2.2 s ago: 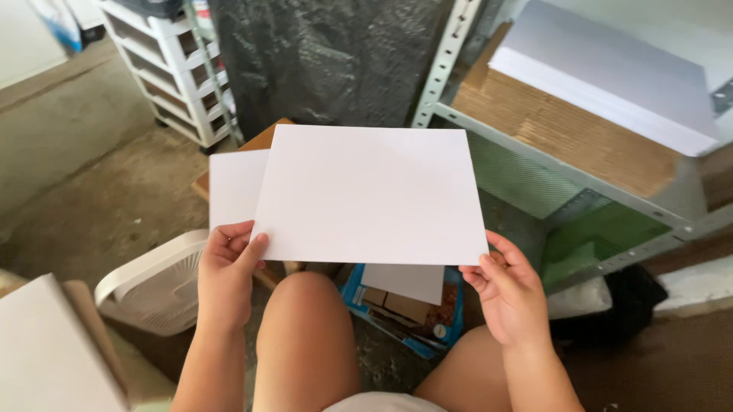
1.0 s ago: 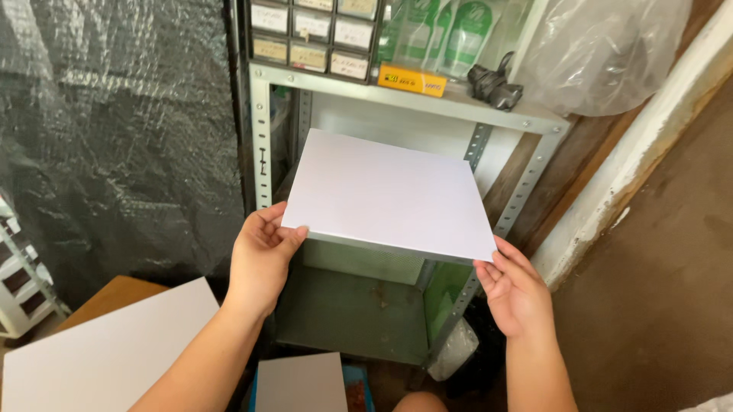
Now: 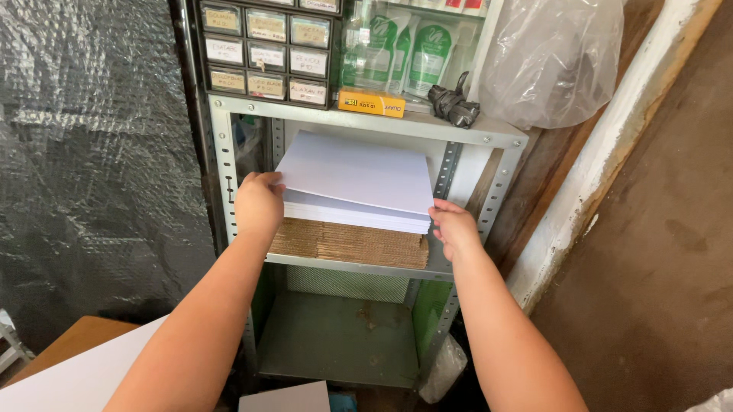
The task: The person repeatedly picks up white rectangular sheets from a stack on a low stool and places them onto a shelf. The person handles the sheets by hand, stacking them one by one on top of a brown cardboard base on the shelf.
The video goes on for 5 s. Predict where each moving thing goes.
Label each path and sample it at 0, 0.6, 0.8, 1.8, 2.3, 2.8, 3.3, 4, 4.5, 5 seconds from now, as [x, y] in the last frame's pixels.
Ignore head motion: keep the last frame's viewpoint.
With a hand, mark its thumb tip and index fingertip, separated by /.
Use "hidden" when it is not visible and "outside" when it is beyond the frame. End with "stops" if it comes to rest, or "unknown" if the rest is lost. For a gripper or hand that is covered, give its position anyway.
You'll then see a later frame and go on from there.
white rectangular sheet: [357, 171] [351, 186] [350, 184] [351, 185] [351, 185] [351, 185] [269, 203] stops
left hand: [280, 189]/[279, 181] [281, 200]/[282, 195] [281, 201]/[282, 198] [278, 200]/[281, 197] [278, 200]/[279, 197] [283, 212]/[277, 197] [287, 289]/[291, 279] outside outside outside
right hand: [429, 210]/[435, 203] [421, 211]/[426, 205] [419, 210]/[424, 204] [419, 214]/[422, 207] [420, 215]/[425, 208] [418, 216]/[418, 211] [360, 219]/[356, 212] [220, 325]/[214, 323] [214, 381]/[215, 369] [223, 395]/[229, 373]

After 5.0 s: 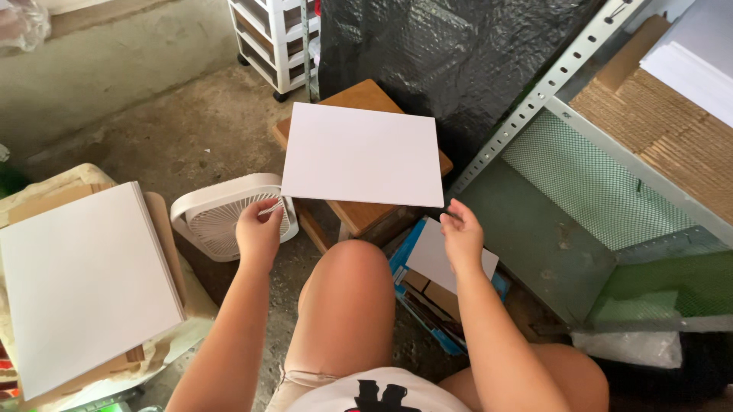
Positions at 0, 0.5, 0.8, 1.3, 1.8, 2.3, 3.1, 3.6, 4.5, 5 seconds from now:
white rectangular sheet: [363, 153] [362, 154] [363, 154] [360, 162] [360, 173] [361, 173] [384, 171] [501, 189] outside outside
left hand: [280, 213]/[276, 206] [295, 202]/[278, 189] [294, 201]/[278, 189] [285, 203]/[274, 202] [280, 212]/[269, 195] [283, 213]/[274, 196] [290, 210]/[279, 185] [369, 228]/[360, 182] [626, 160]/[625, 122] [678, 73]/[680, 44]
right hand: [443, 217]/[453, 203] [439, 218]/[444, 204] [437, 212]/[451, 202] [437, 212]/[443, 205] [439, 222]/[444, 210] [438, 222]/[444, 211] [478, 232]/[482, 216] [607, 303]/[614, 277] outside outside

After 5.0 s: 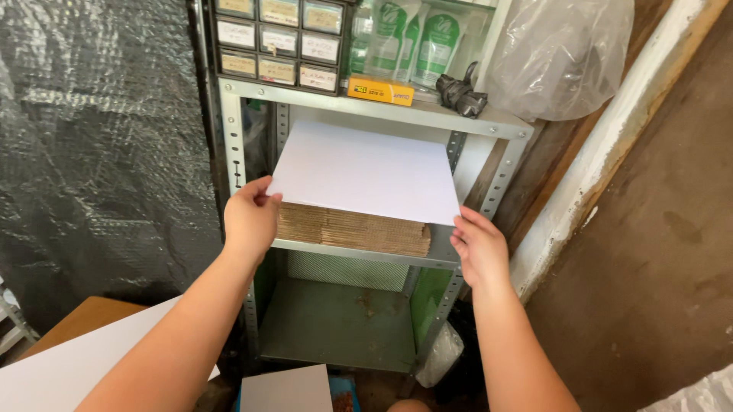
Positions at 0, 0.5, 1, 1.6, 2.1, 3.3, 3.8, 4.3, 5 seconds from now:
left hand: [280, 199]/[271, 184] [280, 173]/[279, 168] [277, 180]/[278, 176] [278, 186]/[279, 182] [282, 187]/[282, 182] [282, 187]/[284, 183] [284, 199]/[284, 182] [289, 212]/[272, 177] [122, 403]/[123, 393]
right hand: [455, 217]/[460, 209] [431, 193]/[439, 188] [423, 192]/[430, 189] [421, 197]/[427, 193] [422, 199]/[430, 191] [422, 206]/[421, 199] [422, 205]/[423, 199] [423, 214]/[428, 198] [334, 285]/[326, 284]

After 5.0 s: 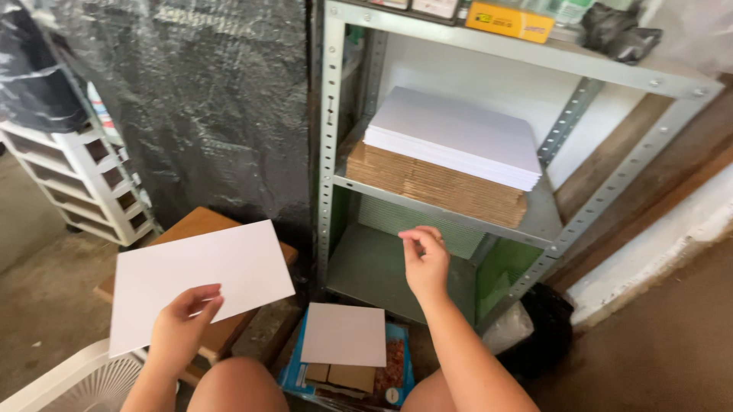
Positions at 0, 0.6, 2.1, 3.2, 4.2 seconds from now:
left hand: [219, 300]/[220, 292] [112, 367]/[105, 363] [135, 335]/[104, 332] [139, 335]/[103, 330] [131, 339]/[103, 331]
right hand: [408, 238]/[401, 236] [324, 273]/[318, 272] [285, 287]/[294, 272] [281, 291]/[290, 275] [291, 288]/[296, 275]

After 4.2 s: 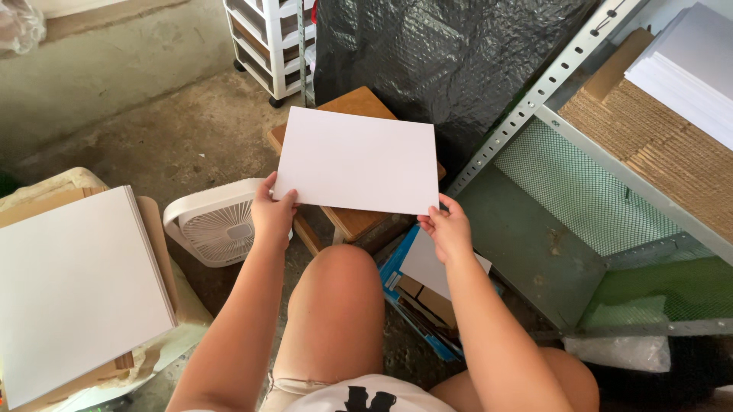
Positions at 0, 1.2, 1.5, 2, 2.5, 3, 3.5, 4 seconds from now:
white rectangular sheet: [359, 160] [609, 228] [731, 226] outside outside outside outside outside
left hand: [293, 192]/[273, 175] [448, 241]/[444, 200] [533, 232]/[522, 166] [657, 131]/[659, 78] [681, 61]/[684, 33] [673, 56]/[671, 38] [668, 64]/[673, 51] [645, 63]/[652, 56]
right hand: [432, 207]/[438, 196] [711, 376]/outside outside outside outside outside outside outside

